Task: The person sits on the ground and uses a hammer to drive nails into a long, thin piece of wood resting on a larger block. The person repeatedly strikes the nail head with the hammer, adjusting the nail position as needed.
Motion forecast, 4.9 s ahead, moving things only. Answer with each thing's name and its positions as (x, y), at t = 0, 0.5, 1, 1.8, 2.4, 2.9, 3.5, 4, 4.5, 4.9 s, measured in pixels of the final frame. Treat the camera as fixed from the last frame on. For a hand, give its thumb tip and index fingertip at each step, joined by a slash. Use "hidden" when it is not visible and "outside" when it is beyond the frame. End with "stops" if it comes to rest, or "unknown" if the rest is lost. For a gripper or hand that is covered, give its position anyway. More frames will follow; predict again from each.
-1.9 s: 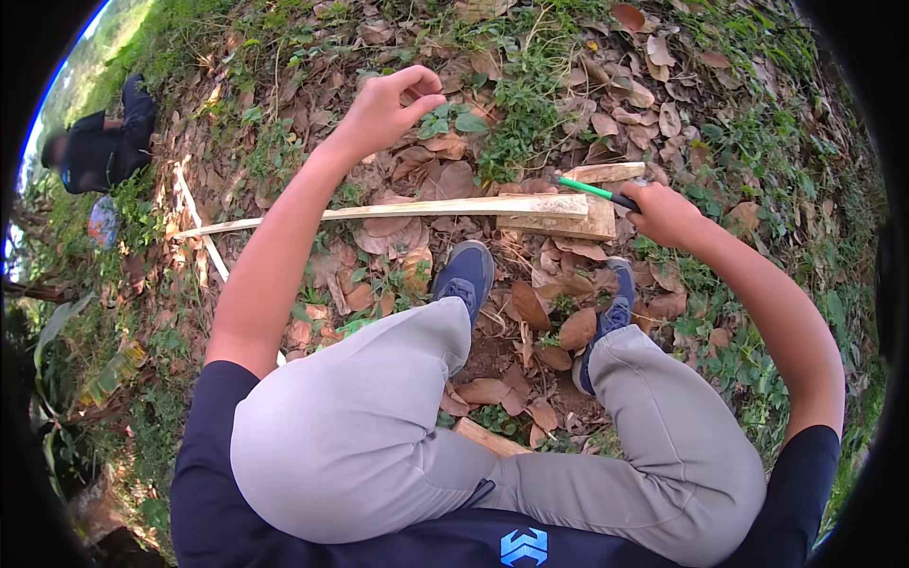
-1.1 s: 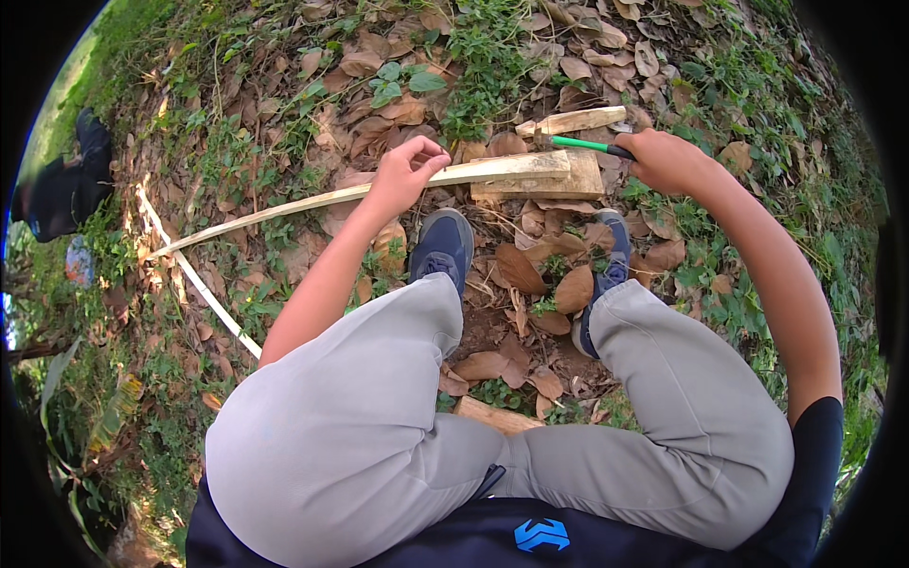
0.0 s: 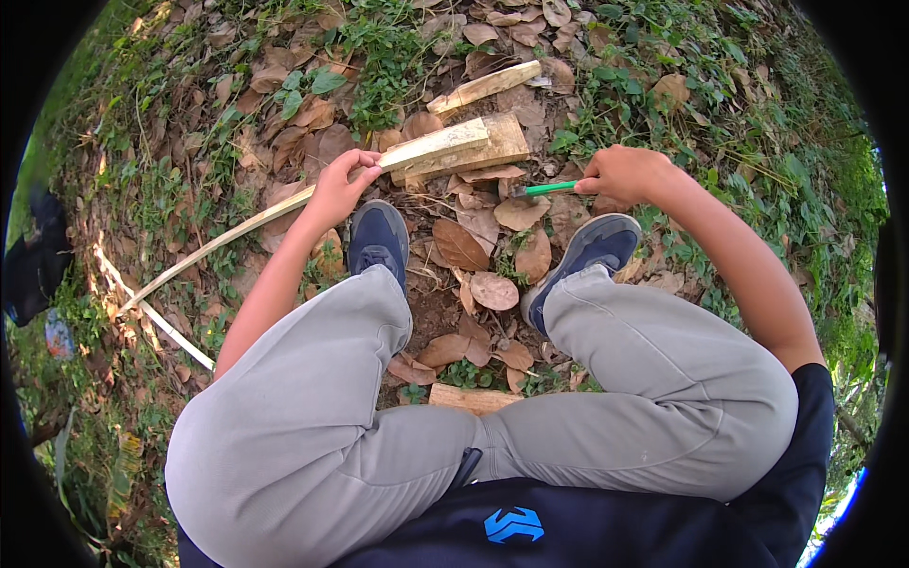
green-handled claw hammer: (551, 187) (582, 131) (516, 87) (547, 144) (547, 154) (544, 139) (536, 144) (537, 150) (548, 112) (526, 146)
long thin wooden strip: (295, 200) (295, 200) (295, 200) (302, 239) (302, 235) (301, 234) (294, 239) stops
thick wooden block: (474, 152) (474, 152) (474, 152) (485, 188) (474, 182) (474, 182) (474, 182) (474, 182) (474, 182) (463, 183)
left hand: (376, 167)/(369, 168) (377, 168)/(372, 168) (383, 172)/(376, 170) (395, 196)/(392, 199) (385, 189)/(381, 190) (379, 198)/(376, 197) (371, 192)/(369, 191) (370, 185)/(368, 184) (386, 199)/(382, 197) (381, 196)/(380, 195)
right hand: (581, 191)/(595, 186) (614, 136)/(636, 150) (544, 94)/(571, 116) (575, 138)/(610, 160) (575, 155)/(597, 165) (557, 144)/(580, 130) (526, 158)/(568, 150) (535, 159)/(580, 149) (556, 131)/(577, 122) (539, 188)/(552, 164)

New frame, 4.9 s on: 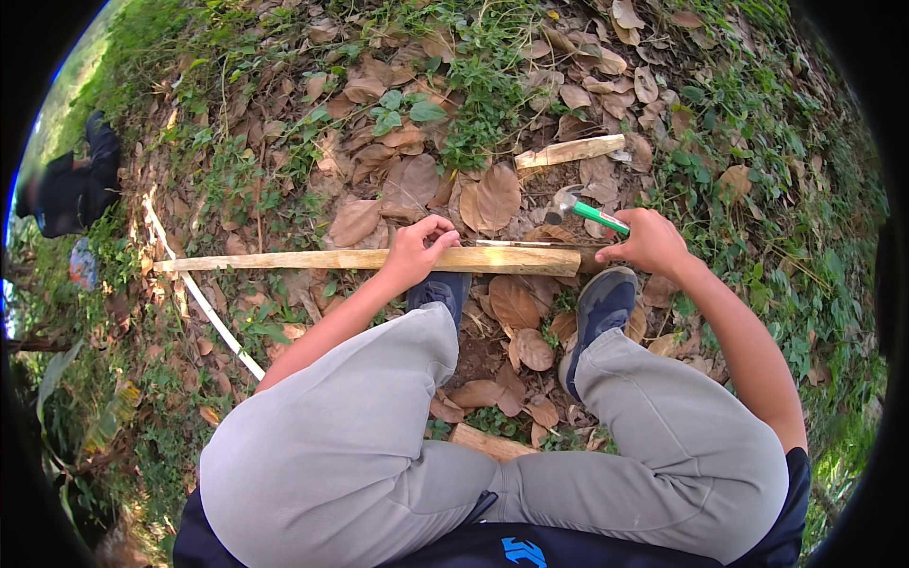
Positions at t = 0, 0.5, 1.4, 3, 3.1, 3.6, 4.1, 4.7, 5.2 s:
green-handled claw hammer: (599, 217) (594, 215) (588, 234) (571, 231) (570, 230) (596, 229) stops
thick wooden block: (551, 250) (551, 234) (550, 273) (540, 266) stops
small metal nail: hidden hidden hidden (490, 250) (490, 250) (510, 246) (502, 236) (494, 248) (502, 238)
left hand: (454, 234)/(452, 232) (453, 225)/(447, 221) (445, 217)/(441, 214) (487, 255)/(487, 248) (488, 255)/(489, 249) (508, 250)/(507, 243) (501, 240)/(503, 224) (492, 249)/(496, 241) (498, 245)/(503, 233)
right hand: (604, 260)/(619, 238) (596, 233)/(603, 223) (597, 251)/(604, 242) (583, 252)/(595, 249) (583, 248)/(595, 245) (613, 248)/(610, 240) (607, 257)/(602, 251) (611, 256)/(608, 252) (615, 254)/(614, 249)

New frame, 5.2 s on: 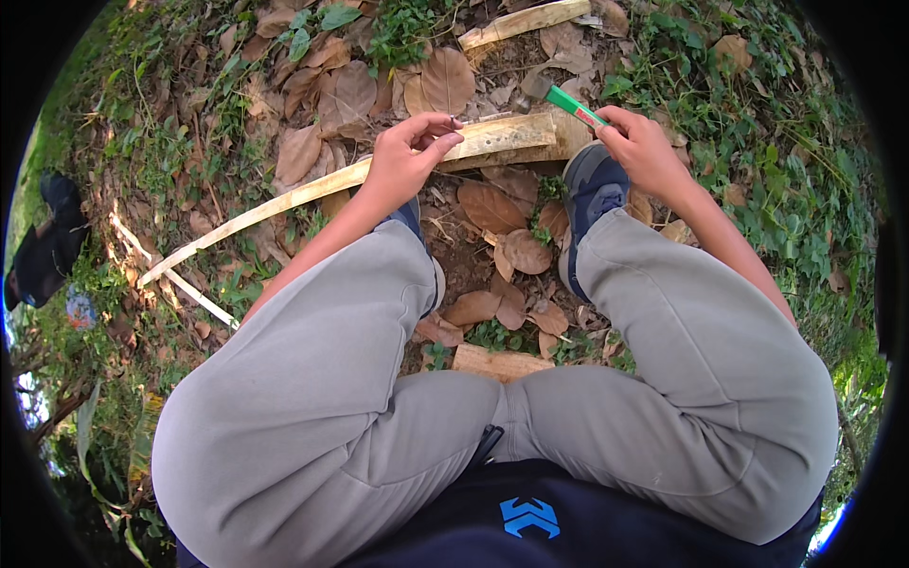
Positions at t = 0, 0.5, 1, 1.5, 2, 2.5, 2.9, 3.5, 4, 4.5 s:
green-handled claw hammer: (574, 106) (575, 104) (568, 111) (558, 135) (555, 134) (544, 127) (536, 142) (535, 139) (535, 147) (572, 106)
small metal nail: (459, 129) (470, 138) stops
right hand: (601, 128)/(599, 124) (603, 124)/(600, 118) (599, 130)/(593, 120) (588, 152)/(581, 140) (588, 153)/(581, 138) (575, 152)/(567, 130) (575, 168)/(563, 141) (574, 171)/(560, 143) (572, 172)/(559, 143) (601, 144)/(596, 118)

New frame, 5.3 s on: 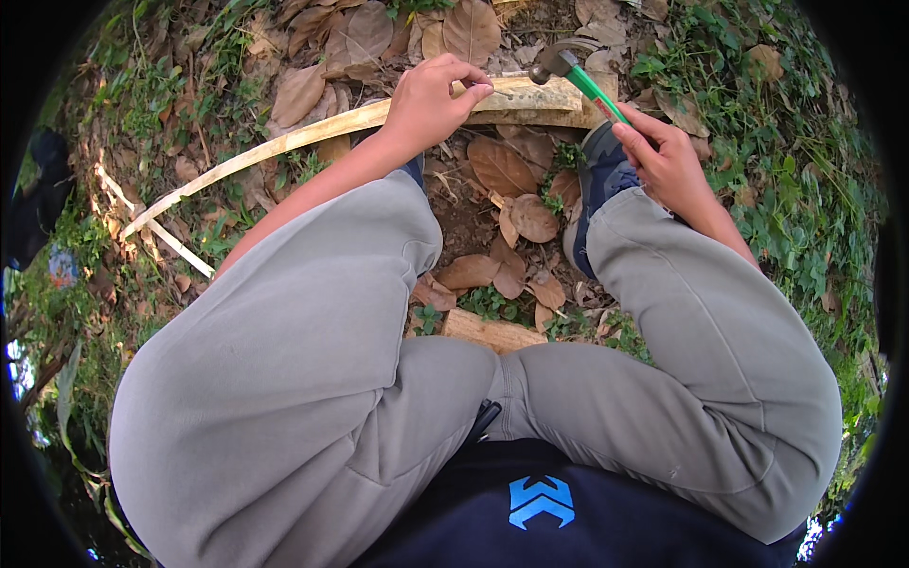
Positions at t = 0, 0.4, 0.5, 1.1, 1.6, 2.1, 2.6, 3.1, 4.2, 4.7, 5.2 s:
green-handled claw hammer: (592, 91) (577, 99) (578, 100) (576, 103) (569, 100) (571, 105) (567, 106) (582, 103) (569, 108) stops
left hand: (486, 90)/(482, 84) (487, 93)/(480, 87) (487, 94)/(481, 88) (488, 97)/(484, 89) (486, 95)/(484, 85) (486, 94)/(481, 86) (483, 97)/(482, 65) (475, 100)/(474, 87) stops
right hand: (615, 130)/(606, 106) (607, 139)/(598, 116) (607, 140)/(599, 118) (606, 141)/(601, 120) (598, 140)/(591, 110) (602, 138)/(595, 110) (601, 148)/(593, 114) (609, 141)/(604, 112) (599, 146)/(590, 113) stops

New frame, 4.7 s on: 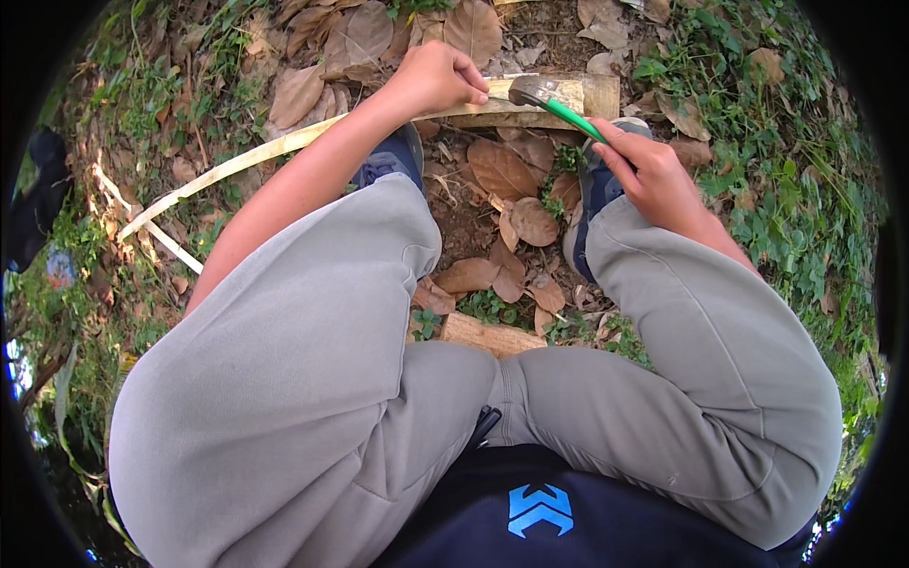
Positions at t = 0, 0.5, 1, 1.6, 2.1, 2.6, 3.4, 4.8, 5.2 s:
left hand: (483, 100)/(479, 87) (483, 100)/(479, 89) (486, 102)/(482, 90) (488, 102)/(486, 89) (484, 94)/(482, 87) (480, 94)/(482, 87) (483, 96)/(482, 91) (480, 104)/(495, 83) (492, 92)/(513, 71)

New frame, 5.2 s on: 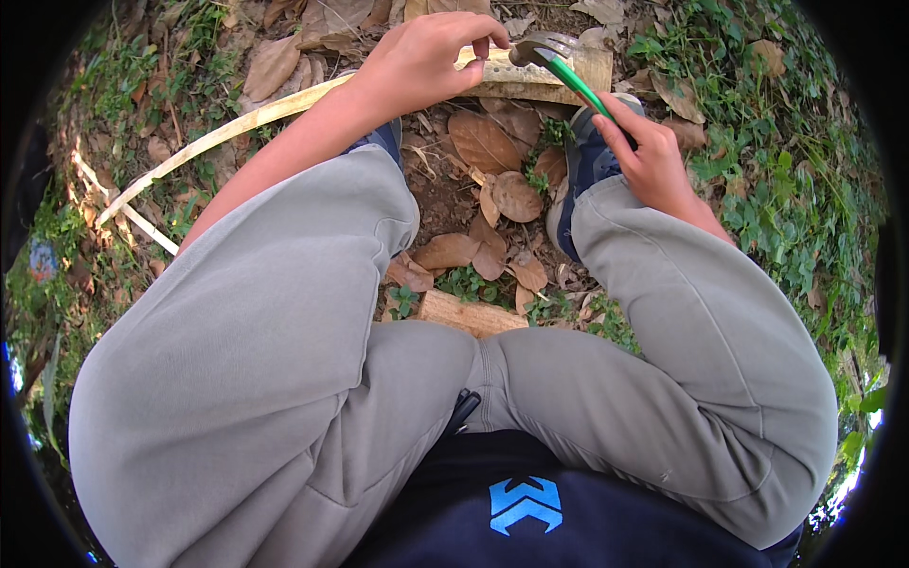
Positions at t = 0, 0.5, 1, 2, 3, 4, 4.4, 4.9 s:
green-handled claw hammer: (574, 82) (574, 84) (574, 81) (570, 88) (603, 64) (595, 66) (594, 66) (592, 58)
left hand: (477, 60)/(500, 39) (484, 62)/(497, 41) (476, 63)/(488, 34) (470, 70)/(493, 36) (484, 70)/(489, 60) stops
right hand: (600, 122)/(598, 94) (599, 124)/(598, 95) (600, 123)/(598, 95) (593, 126)/(587, 96) (617, 105)/(616, 79) (612, 105)/(613, 76) stops

